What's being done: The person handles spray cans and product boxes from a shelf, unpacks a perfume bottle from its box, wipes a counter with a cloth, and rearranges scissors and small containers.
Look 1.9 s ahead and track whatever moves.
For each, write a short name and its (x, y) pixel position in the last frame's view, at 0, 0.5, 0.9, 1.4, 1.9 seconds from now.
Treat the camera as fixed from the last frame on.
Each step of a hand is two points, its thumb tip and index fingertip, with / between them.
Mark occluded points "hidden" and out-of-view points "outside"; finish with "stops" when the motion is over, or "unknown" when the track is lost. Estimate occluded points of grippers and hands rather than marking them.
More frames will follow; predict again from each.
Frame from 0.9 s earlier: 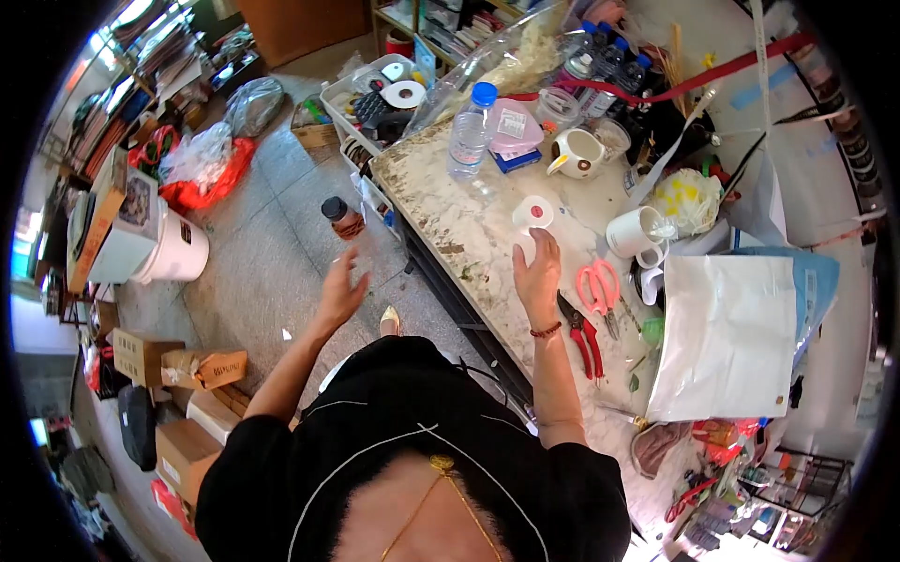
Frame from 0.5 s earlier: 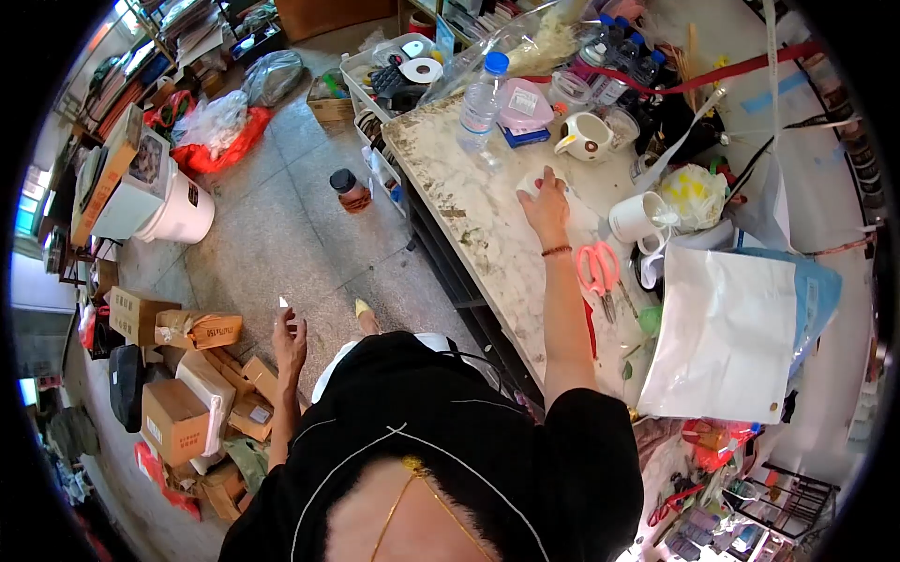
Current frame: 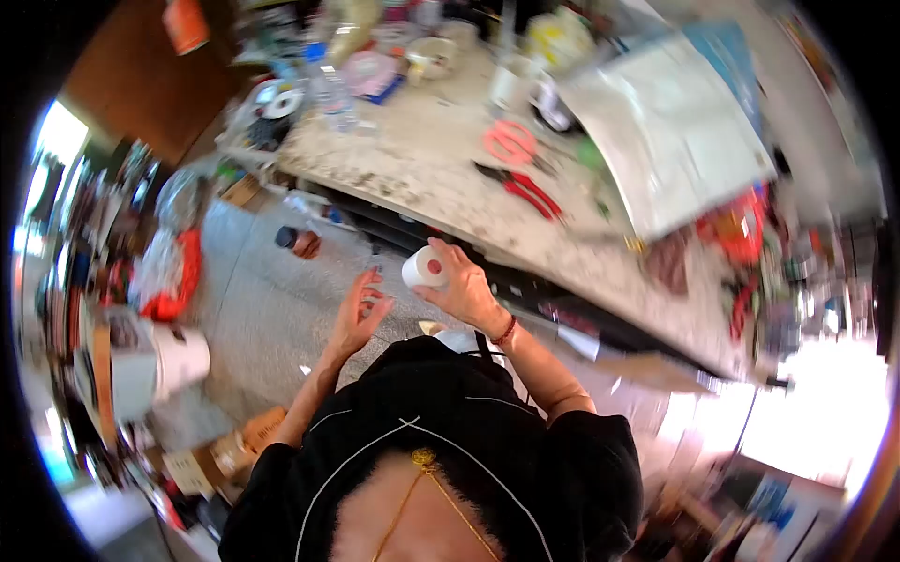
small white jar with red dot on lid: (425, 268) (559, 434) (627, 509) (674, 516) (728, 510)
left hand: (388, 307)/(377, 275) (548, 450)/(573, 416) (621, 518)/(630, 496) (671, 518)/(674, 505) (726, 512)/(729, 505)
right hand: (421, 289)/(437, 240) (541, 445)/(585, 424) (615, 511)/(645, 504) (668, 522)/(677, 514) (724, 510)/(725, 512)

